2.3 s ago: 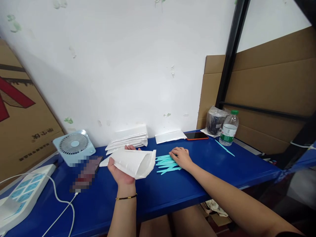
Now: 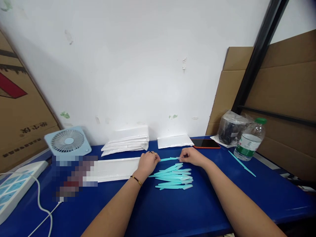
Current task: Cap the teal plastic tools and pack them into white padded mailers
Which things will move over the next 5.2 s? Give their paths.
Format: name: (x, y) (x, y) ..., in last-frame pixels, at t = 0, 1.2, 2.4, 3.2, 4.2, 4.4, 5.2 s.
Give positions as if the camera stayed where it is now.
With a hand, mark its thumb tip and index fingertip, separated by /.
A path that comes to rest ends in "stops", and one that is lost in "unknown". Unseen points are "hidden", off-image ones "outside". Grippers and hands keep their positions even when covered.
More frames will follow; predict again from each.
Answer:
left hand: (159, 159)/(159, 162) (166, 169)/(163, 169) (163, 163)/(161, 164) (164, 167)/(163, 169) (170, 176)/(166, 174) (170, 175)/(167, 177) (164, 166)/(162, 166)
right hand: (180, 161)/(180, 161) (181, 169)/(180, 165) (182, 163)/(184, 163) (184, 167)/(185, 166) (189, 178)/(188, 174) (188, 178)/(188, 177) (187, 176)/(186, 171)

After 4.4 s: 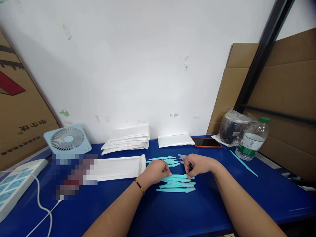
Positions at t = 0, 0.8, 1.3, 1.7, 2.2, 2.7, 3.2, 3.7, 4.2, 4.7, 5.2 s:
teal plastic tool: hidden (173, 182) (173, 182) (173, 182) (176, 183) (167, 171) hidden hidden hidden hidden hidden
teal plastic tool: hidden hidden (176, 185) (176, 185) (176, 185) (176, 185) (175, 178) (170, 170) hidden hidden hidden
teal plastic tool: (175, 190) (175, 190) (175, 190) (175, 190) (175, 190) (175, 190) (175, 190) (175, 190) (175, 180) (179, 177) (183, 181)
clear plastic cap: hidden hidden hidden hidden hidden (191, 189) (191, 189) (191, 189) (189, 179) (194, 182) (194, 182)
left hand: (171, 174)/(168, 176) (165, 165)/(163, 165) (165, 167)/(164, 168) (166, 164)/(164, 166) (170, 178)/(168, 172) (163, 167)/(161, 166) (169, 178)/(167, 179) (165, 173)/(162, 170) (172, 182)/(168, 182) (180, 187)/(175, 163) (181, 182)/(174, 162)
right hand: (189, 178)/(189, 176) (189, 176)/(187, 170) (187, 163)/(188, 162) (180, 166)/(183, 166) (185, 163)/(186, 160) (185, 166)/(187, 166) (190, 178)/(189, 174) (188, 166)/(187, 163) (191, 182)/(191, 180) (186, 153)/(184, 154) (184, 156)/(182, 156)

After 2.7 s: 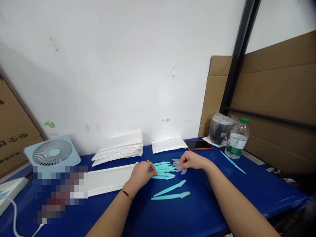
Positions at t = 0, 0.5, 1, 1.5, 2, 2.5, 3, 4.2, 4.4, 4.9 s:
teal plastic tool: (170, 189) (169, 184) (164, 177) hidden hidden hidden hidden hidden hidden hidden
teal plastic tool: (170, 197) (170, 197) (170, 197) (169, 186) (173, 182) (177, 186) (173, 189) stops
clear plastic cap: (186, 194) (186, 194) (186, 194) (183, 183) (188, 186) stops
left hand: (157, 174)/(155, 173) (164, 185)/(162, 186) (159, 180)/(157, 177) (167, 189)/(163, 189) (174, 193)/(169, 169) (175, 188)/(168, 167) (168, 178)/(163, 164) (154, 166)/(153, 168) (153, 165)/(153, 167) (156, 165)/(155, 165)
right hand: (179, 171)/(180, 170) (184, 182)/(183, 178) (181, 171)/(181, 168) (185, 187)/(185, 185) (180, 157)/(178, 158) (178, 160)/(176, 161) (173, 162)/(172, 162) (177, 161)/(175, 162) (177, 161)/(174, 163) (174, 162)/(171, 164)

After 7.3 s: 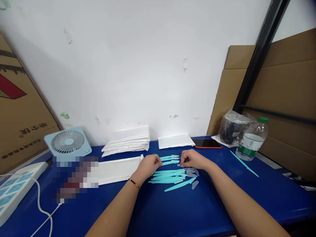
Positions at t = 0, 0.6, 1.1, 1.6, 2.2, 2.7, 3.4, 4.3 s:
teal plastic tool: hidden hidden hidden (167, 167) (166, 162) (165, 157) (166, 159) hidden
clear plastic cap: hidden hidden hidden (184, 162) (185, 154) (181, 151) hidden hidden
left hand: (161, 164)/(160, 166) (162, 165)/(160, 166) (164, 163)/(163, 164) (164, 166)/(163, 168) (163, 163)/(162, 166) (160, 158)/(161, 161) (161, 161)/(161, 159) (166, 167)/(164, 167)
right hand: (182, 166)/(182, 165) (180, 166)/(181, 165) (178, 162)/(178, 162) (186, 162)/(185, 162) (185, 152)/(185, 150) (183, 148)/(185, 150) (183, 162)/(184, 161) (181, 164)/(180, 166)

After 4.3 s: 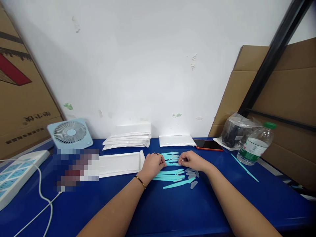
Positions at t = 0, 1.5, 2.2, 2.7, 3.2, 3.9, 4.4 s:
teal plastic tool: hidden (171, 173) (171, 173) (171, 168) (170, 165) hidden hidden
teal plastic tool: hidden hidden hidden hidden (170, 175) (169, 168) (169, 167)
clear plastic cap: hidden hidden hidden hidden (191, 169) (185, 166) (181, 166)
clear plastic cap: hidden hidden (190, 164) (184, 166) (180, 163) hidden hidden
left hand: (166, 165)/(164, 165) (164, 167)/(163, 171) (168, 171)/(167, 168) (166, 168)/(166, 170) (166, 172)/(165, 171) (164, 169)/(163, 170) (167, 168)/(166, 167)
right hand: (181, 163)/(180, 165) (186, 166)/(186, 165) (188, 165)/(187, 165) (184, 167)/(184, 167) (191, 171)/(189, 169) (189, 168)/(187, 167) (183, 168)/(183, 167)

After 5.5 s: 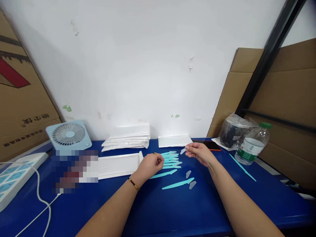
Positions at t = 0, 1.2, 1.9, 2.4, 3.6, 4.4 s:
clear plastic cap: (193, 184) (193, 184) (193, 184) (193, 184) (193, 184) (197, 180)
clear plastic cap: (189, 174) (189, 174) (182, 170) (179, 170) (176, 171) (180, 172)
clear plastic cap: (183, 151) (177, 155) hidden hidden hidden hidden
left hand: (162, 162)/(162, 165) (161, 158)/(161, 161) (166, 173)/(165, 173) (167, 173)/(166, 174) (168, 171)/(169, 172) (175, 181)/(177, 185)
right hand: (187, 148)/(186, 149) (181, 157)/(180, 155) (185, 172)/(184, 170) (182, 171)/(181, 170) (179, 172)/(178, 170) (202, 179)/(198, 181)

